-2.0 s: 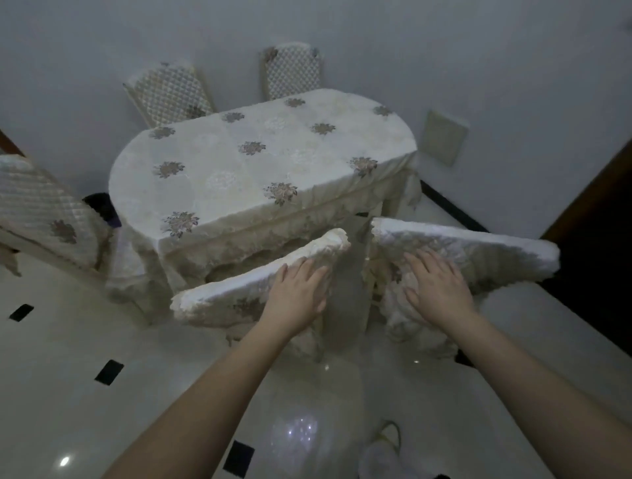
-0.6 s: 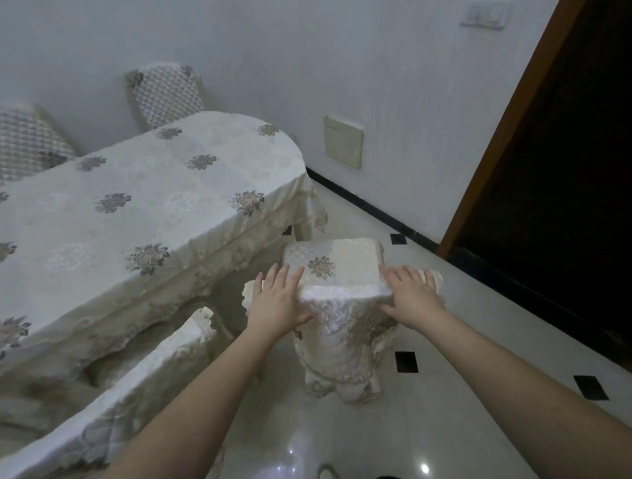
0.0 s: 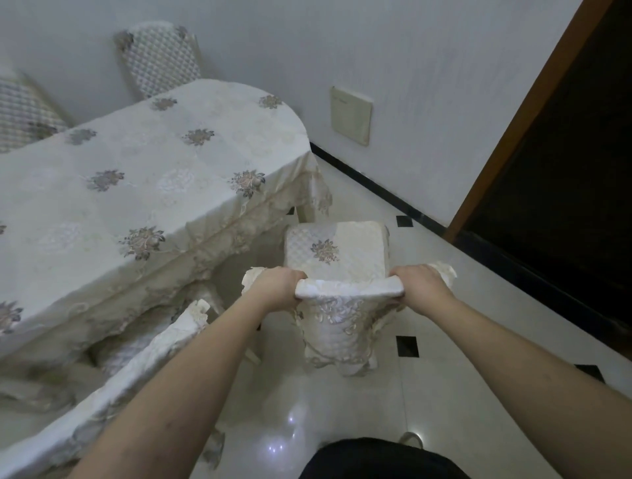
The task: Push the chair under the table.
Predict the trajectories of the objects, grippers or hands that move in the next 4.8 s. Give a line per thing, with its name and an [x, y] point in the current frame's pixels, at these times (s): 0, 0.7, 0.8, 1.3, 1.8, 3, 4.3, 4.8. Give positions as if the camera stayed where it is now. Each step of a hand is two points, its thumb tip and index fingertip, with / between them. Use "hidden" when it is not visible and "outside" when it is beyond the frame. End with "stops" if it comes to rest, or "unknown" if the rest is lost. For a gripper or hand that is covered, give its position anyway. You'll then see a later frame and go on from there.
dining chair with quilted cream cover: [341, 306] [345, 320] [346, 328] [352, 337] [347, 317] [319, 264] [322, 251] [317, 253]
left hand: [297, 296]/[301, 288] [292, 310]/[297, 308] [289, 322]/[294, 317] [302, 346]/[298, 338] [306, 328]/[299, 323] [282, 276]/[282, 269] [284, 269]/[281, 259] [289, 269]/[271, 248]
right hand: [394, 295]/[389, 280] [398, 311]/[391, 302] [401, 312]/[392, 306] [401, 293]/[386, 291] [384, 271]/[369, 267] [348, 227]/[335, 220] [344, 217]/[329, 215] [346, 229]/[324, 209]

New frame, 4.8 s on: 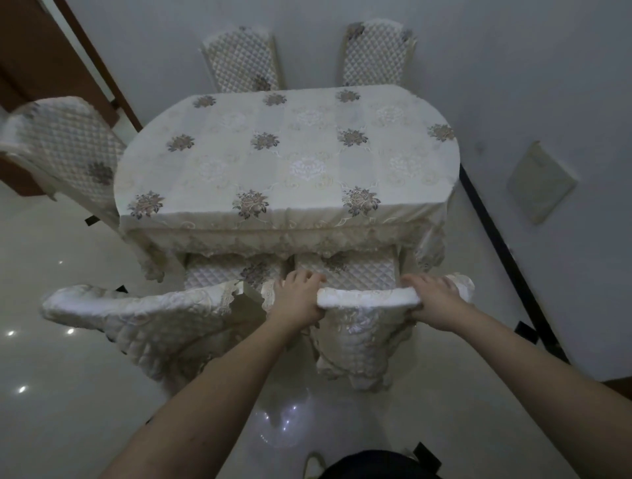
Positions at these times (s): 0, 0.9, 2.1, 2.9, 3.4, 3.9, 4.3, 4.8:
dining chair with quilted cream cover: [357, 316] [333, 325] [405, 356] [405, 356] [405, 356] hidden hidden hidden
left hand: [323, 310]/[323, 280] [287, 315]/[305, 285] [385, 349]/[371, 299] [556, 289]/[551, 257] outside outside outside outside
right hand: [405, 314]/[399, 277] [375, 311]/[362, 289] [480, 419]/[497, 365] [612, 319]/[631, 291] outside outside outside outside

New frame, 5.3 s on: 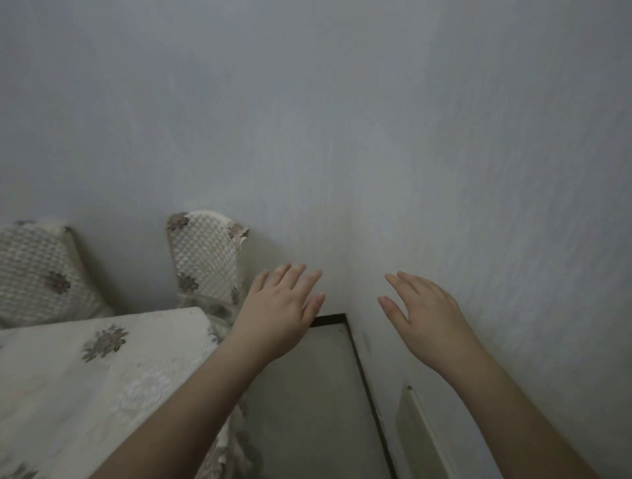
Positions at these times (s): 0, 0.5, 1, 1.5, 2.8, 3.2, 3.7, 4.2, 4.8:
dining chair with quilted cream cover: [209, 277] [209, 277] [209, 277] [209, 277] [212, 259] [211, 260] [183, 267] [164, 277] [157, 280]
left hand: [321, 292]/[316, 274] [254, 235]/[255, 227] [257, 212]/[253, 206] [233, 214]/[229, 205] [215, 215]/[210, 211] [214, 217]/[206, 214] [185, 218]/[170, 219] [161, 228]/[143, 226] [150, 231]/[133, 231]
right hand: [383, 297]/[387, 271] [306, 225]/[316, 221] [290, 204]/[295, 207] [258, 198]/[259, 198] [219, 226]/[223, 216] [218, 227]/[220, 216] [192, 231]/[188, 219] [175, 237]/[167, 229] [163, 238]/[157, 233]

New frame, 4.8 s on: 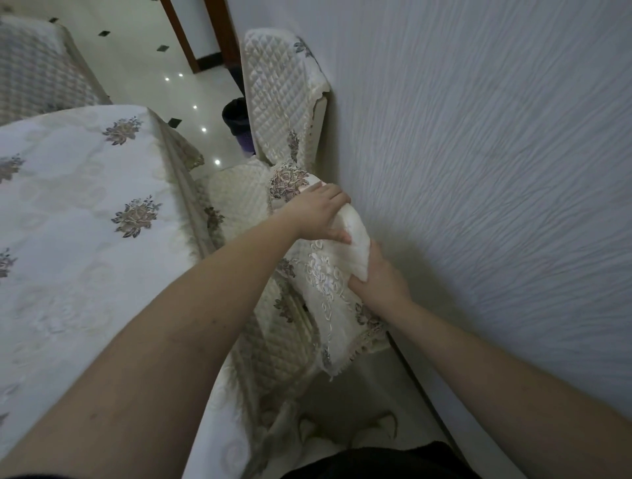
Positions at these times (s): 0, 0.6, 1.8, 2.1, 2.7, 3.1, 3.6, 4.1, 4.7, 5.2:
dining chair with quilted cream cover: [318, 284] [326, 295] [319, 286] [324, 281] [327, 277] [329, 281] [328, 288] [330, 287] [327, 280] [337, 318]
left hand: [353, 238]/[345, 200] [328, 263]/[326, 234] [372, 332]/[333, 302] [379, 331]/[337, 294] [389, 328]/[347, 291] [391, 328]/[348, 291] [389, 341]/[347, 301] [398, 338]/[351, 298] [388, 360]/[351, 319] [291, 393]/[258, 358]
right hand: [351, 275]/[365, 243] [348, 273]/[360, 242] [332, 270]/[335, 235] [338, 265]/[339, 235] [346, 262]/[347, 233] [346, 264]/[347, 233] [346, 273]/[347, 239] [348, 267]/[360, 237] [344, 257]/[347, 232] [317, 313]/[299, 270]

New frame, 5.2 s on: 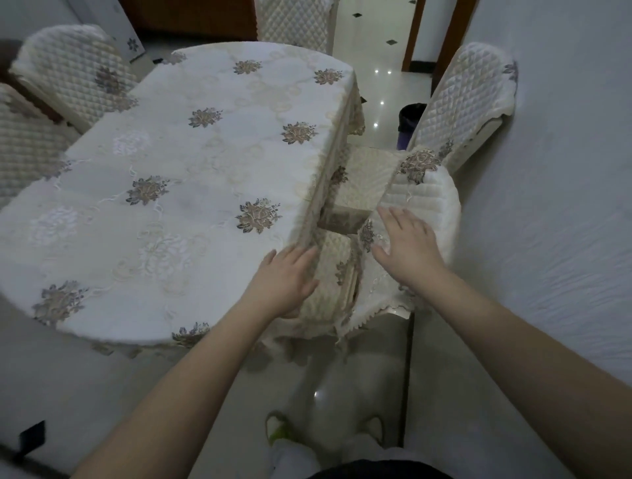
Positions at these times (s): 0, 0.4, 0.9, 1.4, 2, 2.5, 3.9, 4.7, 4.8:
left hand: [319, 277]/[315, 243] [165, 273]/[162, 233] outside outside outside outside outside outside outside
right hand: [374, 241]/[383, 205] [227, 235]/[230, 203] outside outside outside outside outside outside outside

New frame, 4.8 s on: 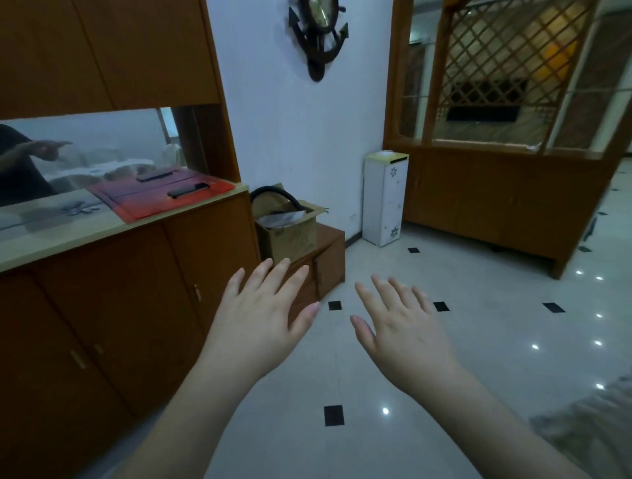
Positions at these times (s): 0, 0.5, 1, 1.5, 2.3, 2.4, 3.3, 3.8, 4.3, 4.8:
left hand: [320, 296]/[307, 254] [356, 217]/[356, 199] [480, 189]/[483, 176] [544, 171]/[549, 160] [619, 165]/outside outside outside outside outside outside
right hand: [352, 310]/[357, 278] [386, 223]/[397, 214] [502, 194]/[512, 185] [557, 171]/[569, 164] [625, 171]/outside outside outside outside outside outside

